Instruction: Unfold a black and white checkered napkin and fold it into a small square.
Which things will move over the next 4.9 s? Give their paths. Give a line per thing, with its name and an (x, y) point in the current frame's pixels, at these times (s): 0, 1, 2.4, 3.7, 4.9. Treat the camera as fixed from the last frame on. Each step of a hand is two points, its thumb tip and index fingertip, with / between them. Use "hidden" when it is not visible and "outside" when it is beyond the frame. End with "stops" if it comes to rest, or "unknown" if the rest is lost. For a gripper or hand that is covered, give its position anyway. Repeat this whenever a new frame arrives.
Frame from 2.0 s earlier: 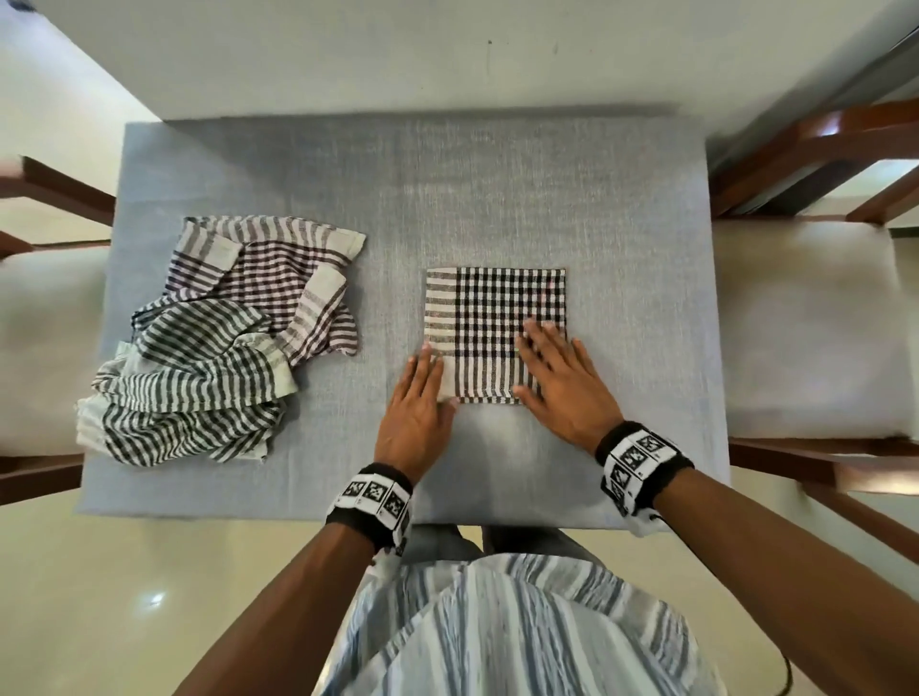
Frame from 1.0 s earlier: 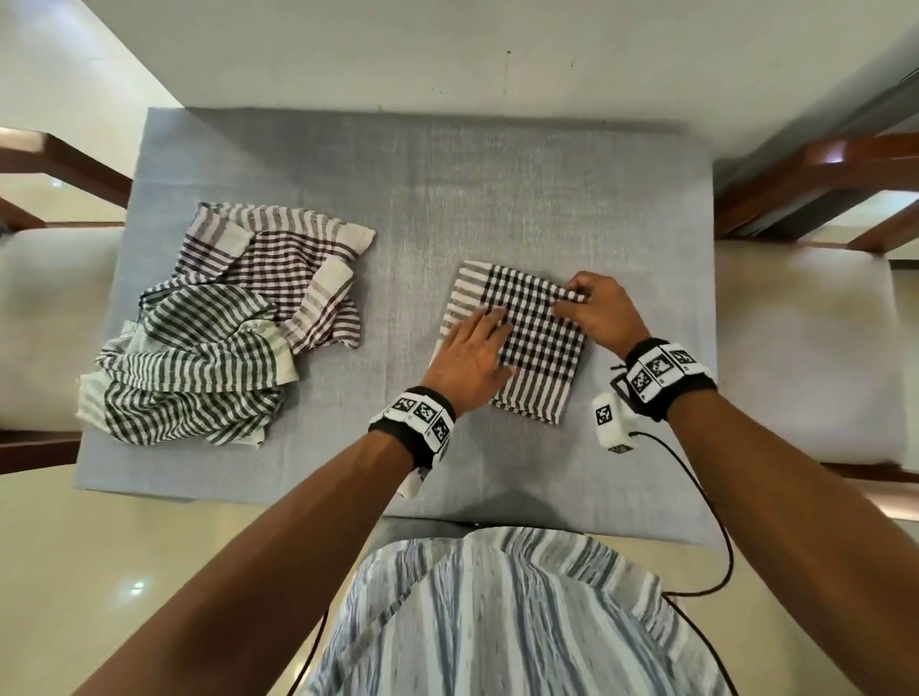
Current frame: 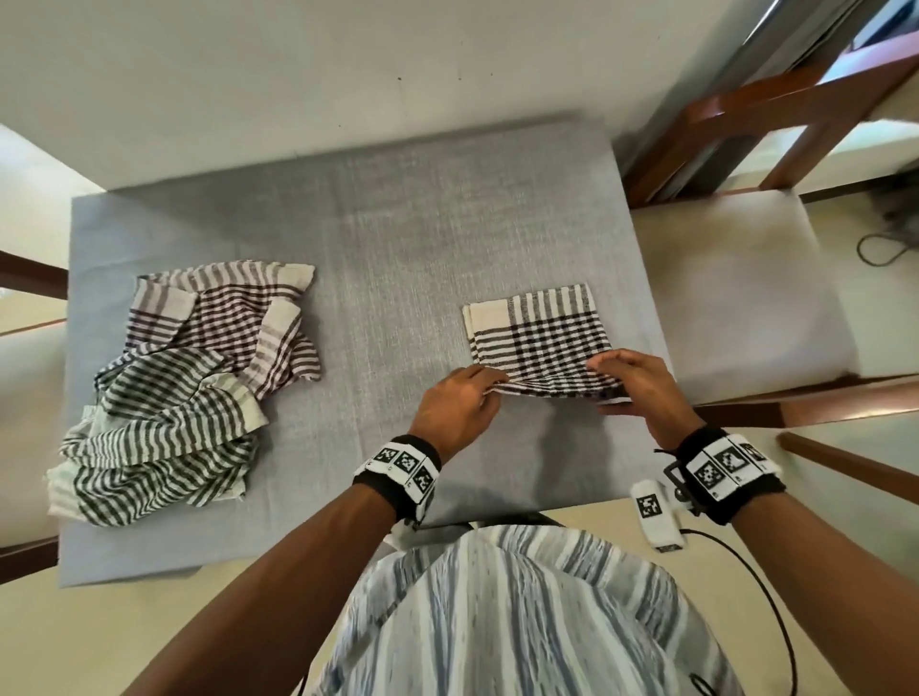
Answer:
black and white checkered napkin: (541, 344) (532, 330) stops
left hand: (495, 392)/(503, 376) (496, 323)/(479, 304) (507, 348)/(500, 307) (513, 352)/(502, 307) (457, 362)/(422, 312)
right hand: (592, 360)/(588, 363) (576, 310)/(583, 330) (520, 344)/(525, 303) (585, 316)/(611, 280) (571, 324)/(594, 306)

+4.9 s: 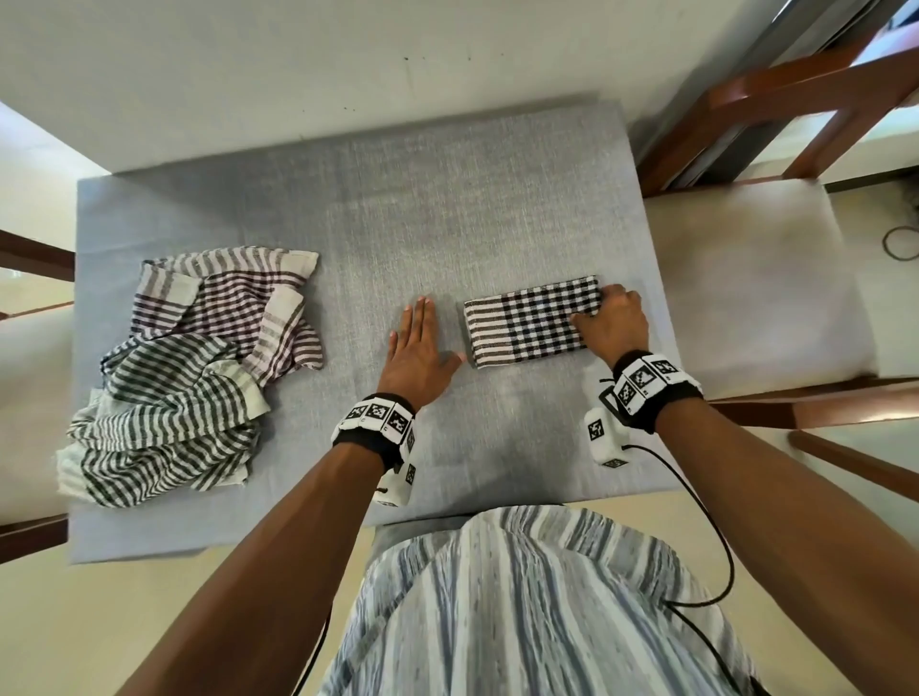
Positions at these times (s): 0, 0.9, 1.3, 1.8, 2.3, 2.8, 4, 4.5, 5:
black and white checkered napkin: (533, 321) (548, 288) (512, 273) (514, 358) (512, 363) (512, 363) (508, 357) stops
left hand: (460, 354)/(425, 302) (511, 343)/(510, 298) (468, 338)/(442, 269) (475, 413)/(492, 366) (487, 406)/(496, 391) (495, 384)/(483, 396) (512, 383)/(495, 327) (515, 392)/(494, 328) (504, 374)/(491, 327)
right hand: (577, 317)/(602, 299) (579, 262)/(577, 254) (526, 290)/(519, 267) (515, 402)/(499, 390) (525, 407)/(510, 398) (511, 351)/(512, 337) (520, 367)/(522, 323) (514, 369)/(524, 321) (510, 370)/(516, 325)

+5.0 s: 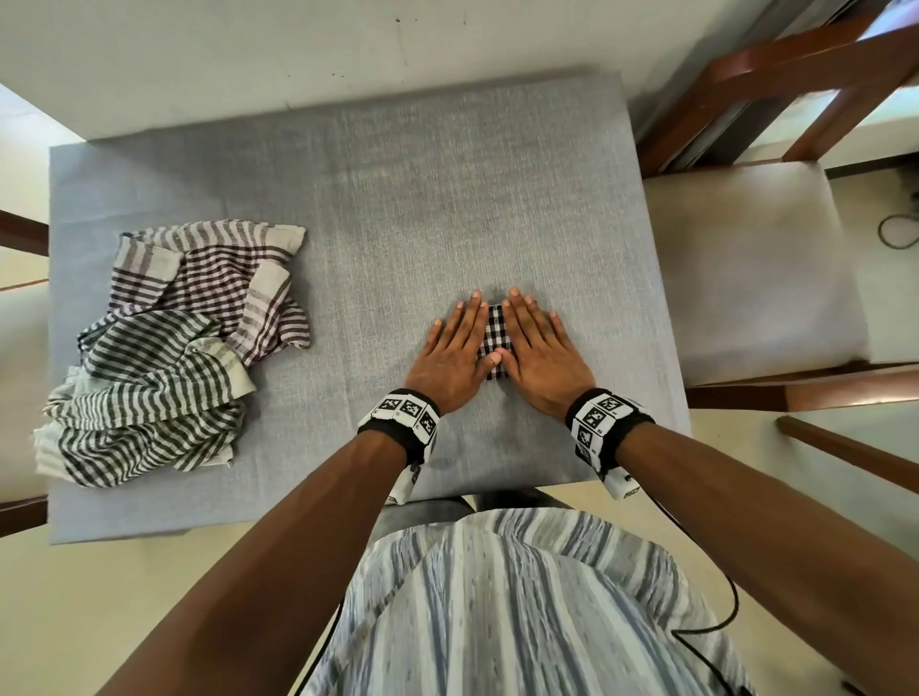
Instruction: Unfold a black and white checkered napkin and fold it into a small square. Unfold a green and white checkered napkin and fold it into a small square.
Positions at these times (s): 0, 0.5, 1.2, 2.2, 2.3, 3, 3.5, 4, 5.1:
black and white checkered napkin: (495, 339) (498, 339) (504, 338) (618, 408) stops
green and white checkered napkin: (146, 405) (146, 405) (146, 405) (146, 405) (146, 405) (146, 405) (146, 405) (146, 405) (53, 396)
left hand: (496, 354)/(483, 306) (497, 357)/(482, 307) (482, 365)/(479, 354) (589, 434)/(586, 440) (590, 435)/(588, 443) (500, 393)/(500, 398) (318, 404)/(321, 390) (264, 418)/(246, 380) outside
right hand: (502, 350)/(509, 305) (503, 351)/(516, 299) (504, 396)/(518, 341) (634, 450)/(663, 403) (638, 449)/(665, 403) (615, 451)/(607, 430) (427, 439)/(417, 428) (352, 401)/(331, 379) (186, 388)/(174, 343)

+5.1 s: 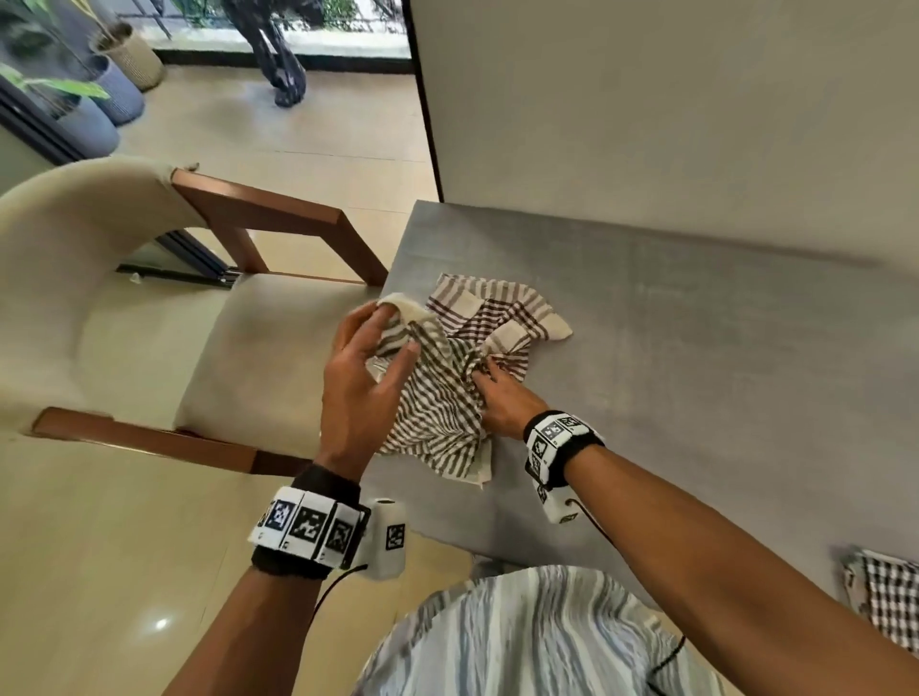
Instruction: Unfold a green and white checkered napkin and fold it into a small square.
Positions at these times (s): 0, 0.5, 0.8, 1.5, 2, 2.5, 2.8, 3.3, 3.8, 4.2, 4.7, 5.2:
green and white checkered napkin: (424, 387) (538, 346) (621, 370) (715, 341) (766, 333) (839, 214) (803, 284) (677, 415) (671, 428) (675, 409) (664, 395) (661, 394)
left hand: (411, 346)/(390, 302) (595, 314)/(612, 259) (726, 325)/(775, 282) (807, 286)/(829, 255) (658, 245)/(648, 243) (679, 116)/(681, 111) (627, 251)/(645, 246) (540, 453)/(548, 451) (540, 456)/(550, 454) (583, 336)/(586, 330) (585, 308)/(585, 305) (587, 297)/(588, 295)
right hand: (477, 413)/(474, 372) (569, 361)/(546, 357) (735, 323)/(750, 306) outside/(913, 259) outside outside outside (835, 540)/(831, 539) (834, 565)/(833, 569) (832, 442)/(826, 440) (816, 391)/(814, 389) (803, 388)/(803, 378)

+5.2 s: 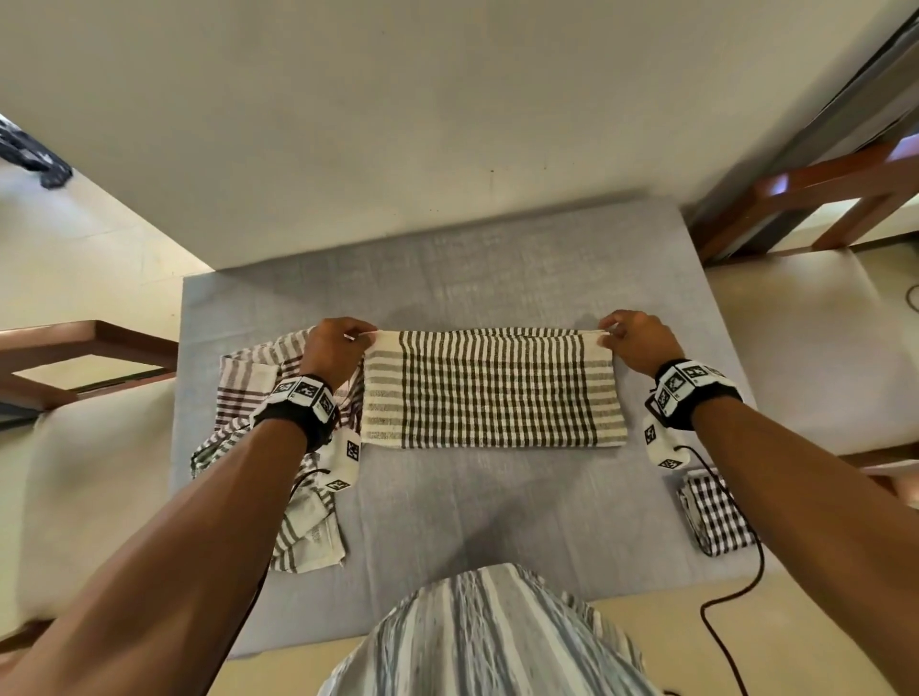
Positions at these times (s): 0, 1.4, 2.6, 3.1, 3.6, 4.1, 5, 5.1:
green and white checkered napkin: (494, 389) (559, 455) (569, 433) (572, 399) (570, 368) (595, 217) (498, 443) (505, 414)
left hand: (370, 335)/(374, 331) (553, 319)/(559, 292) (557, 293)/(551, 268) (478, 258)/(507, 246) (456, 227)/(477, 216) (443, 50)/(464, 24) (408, 251)/(425, 240) (428, 252)/(440, 244)
right hand: (603, 340)/(603, 329) (546, 332)/(575, 306) (585, 322)/(586, 294) (674, 343)/(657, 325) (742, 276)/(740, 260) (765, 34)/(802, 22) (626, 292)/(642, 272) (604, 281)/(620, 267)

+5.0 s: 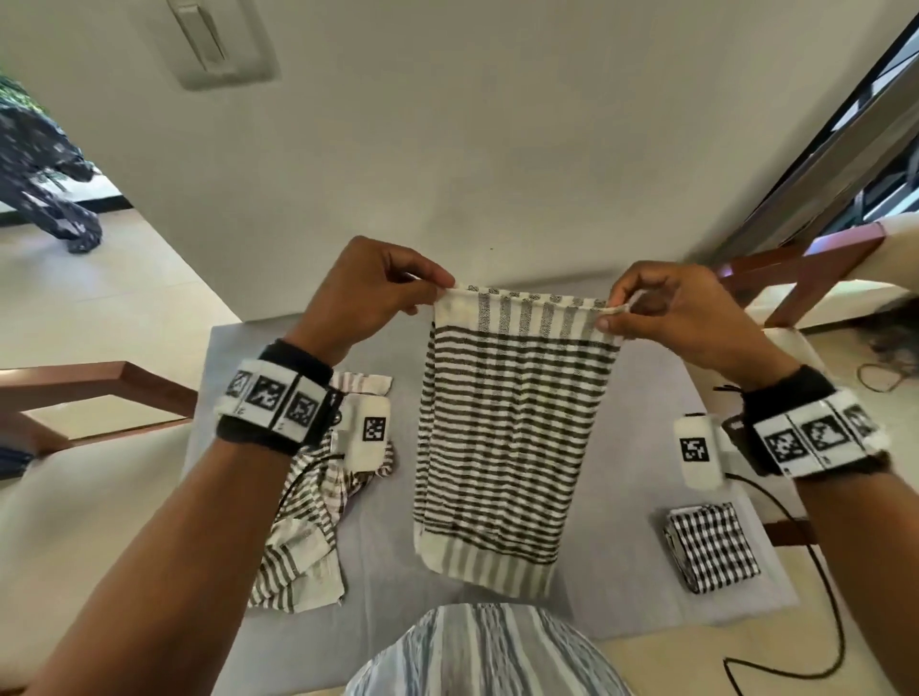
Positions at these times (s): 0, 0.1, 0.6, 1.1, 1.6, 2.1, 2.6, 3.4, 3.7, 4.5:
green and white checkered napkin: (505, 438) (508, 426) (497, 391) (496, 389) (493, 387) (492, 390) (492, 391) (491, 400) (492, 402) (503, 400)
left hand: (438, 290)/(451, 282) (448, 297)/(458, 291) (453, 330)/(457, 315) (450, 479)/(437, 483) (452, 465)/(449, 464) (430, 478)/(425, 463) (423, 478)/(429, 474) (432, 490)/(442, 483) (432, 503)/(441, 481) (430, 373)/(425, 367)
right hand: (601, 324)/(612, 311) (585, 323)/(597, 313) (571, 336)/(569, 316) (521, 508)/(506, 487) (509, 509)/(491, 479) (508, 511)/(495, 489) (534, 503)/(532, 497) (536, 513)/(528, 504) (535, 508)/(527, 502) (614, 340)/(600, 331)

